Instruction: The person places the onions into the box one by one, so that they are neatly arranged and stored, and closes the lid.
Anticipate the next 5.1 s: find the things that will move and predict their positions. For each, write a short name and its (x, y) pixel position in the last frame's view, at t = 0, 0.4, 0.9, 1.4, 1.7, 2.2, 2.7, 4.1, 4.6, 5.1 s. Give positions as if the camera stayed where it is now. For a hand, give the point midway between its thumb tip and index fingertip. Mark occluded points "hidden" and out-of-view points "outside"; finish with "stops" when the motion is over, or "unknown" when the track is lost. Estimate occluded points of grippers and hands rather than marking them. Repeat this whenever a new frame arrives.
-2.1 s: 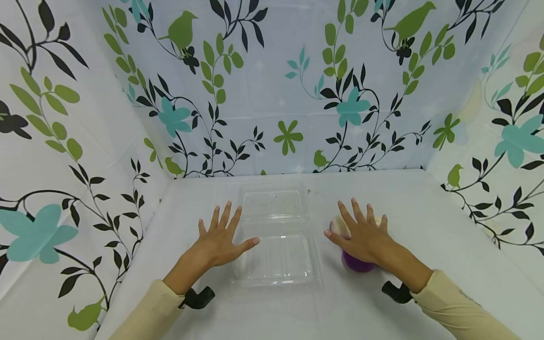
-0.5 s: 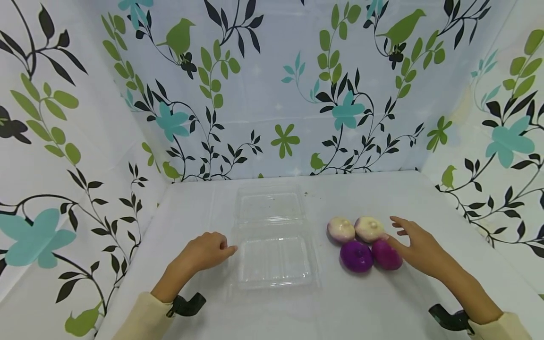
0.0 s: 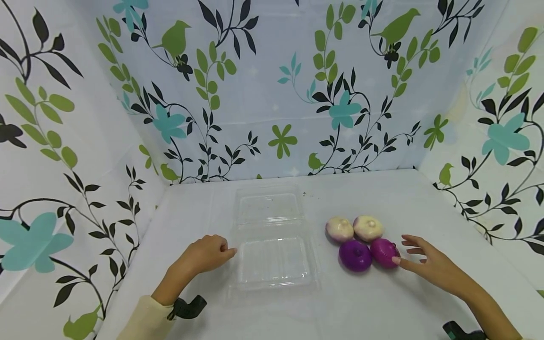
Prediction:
magenta onion: (385, 253) (385, 253) (385, 253) (386, 253) (386, 254) (386, 252) (379, 237) (286, 235) (269, 240) (261, 248)
right hand: (392, 246) (389, 252) (387, 254) (387, 255) (387, 255) (387, 252) (377, 238) (286, 234) (267, 241) (259, 250)

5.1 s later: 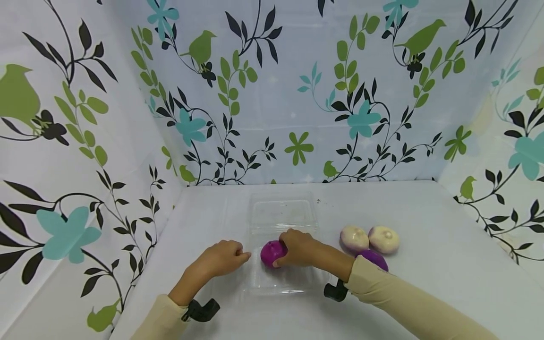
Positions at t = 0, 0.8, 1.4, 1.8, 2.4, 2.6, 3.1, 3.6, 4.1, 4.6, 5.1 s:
right hand: (272, 255) (265, 252) (263, 252) (263, 251) (268, 245) (274, 239) (309, 218) (358, 211) (387, 222) (391, 235) (388, 240)

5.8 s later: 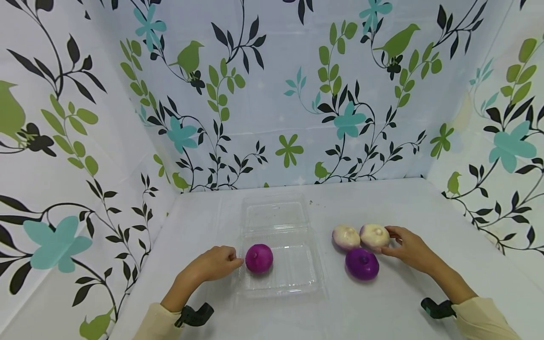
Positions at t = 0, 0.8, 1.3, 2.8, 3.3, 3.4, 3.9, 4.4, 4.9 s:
white onion with purple tinge: (375, 237) (375, 237) (376, 235) (343, 227) (321, 230) (317, 232) (304, 242) (294, 246) (289, 249)
right hand: (377, 239) (377, 239) (378, 237) (345, 227) (324, 230) (320, 232) (306, 240) (296, 245) (289, 248)

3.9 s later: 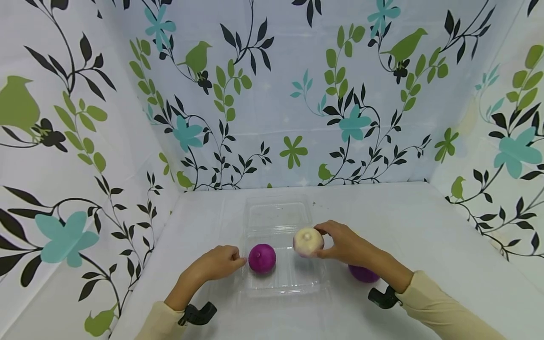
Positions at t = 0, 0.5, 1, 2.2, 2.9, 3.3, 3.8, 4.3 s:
white onion with purple tinge: (308, 243) (298, 246) (292, 250) stops
right hand: (310, 241) (299, 246) (293, 248) (291, 249) (309, 226) (331, 219) (356, 231) (368, 254)

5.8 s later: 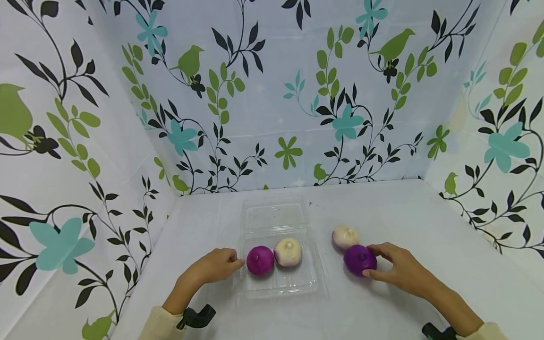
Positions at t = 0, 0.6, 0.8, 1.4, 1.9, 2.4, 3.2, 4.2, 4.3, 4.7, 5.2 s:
dark purple onion: (360, 261) (337, 249) (326, 250) (307, 261) (306, 267) (304, 267) (302, 273) stops
right hand: (359, 260) (337, 249) (325, 250) (306, 259) (302, 265) (301, 263) (322, 229) (347, 235) stops

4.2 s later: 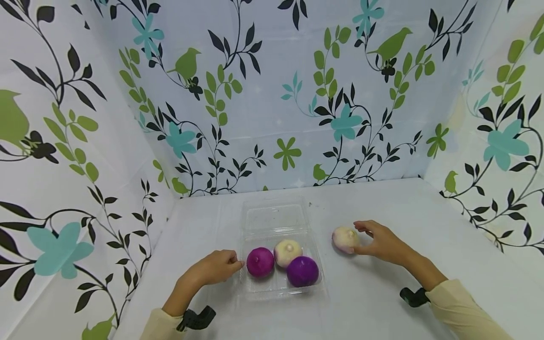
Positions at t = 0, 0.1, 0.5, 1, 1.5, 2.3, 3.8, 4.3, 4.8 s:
white onion with purple tinge: (345, 240) (345, 240) (346, 240) (345, 241) (343, 238) (317, 232) (265, 274) (258, 274) (255, 273)
right hand: (347, 235) (347, 237) (346, 239) (346, 239) (344, 236) (320, 231) (269, 272) (260, 271) (257, 270)

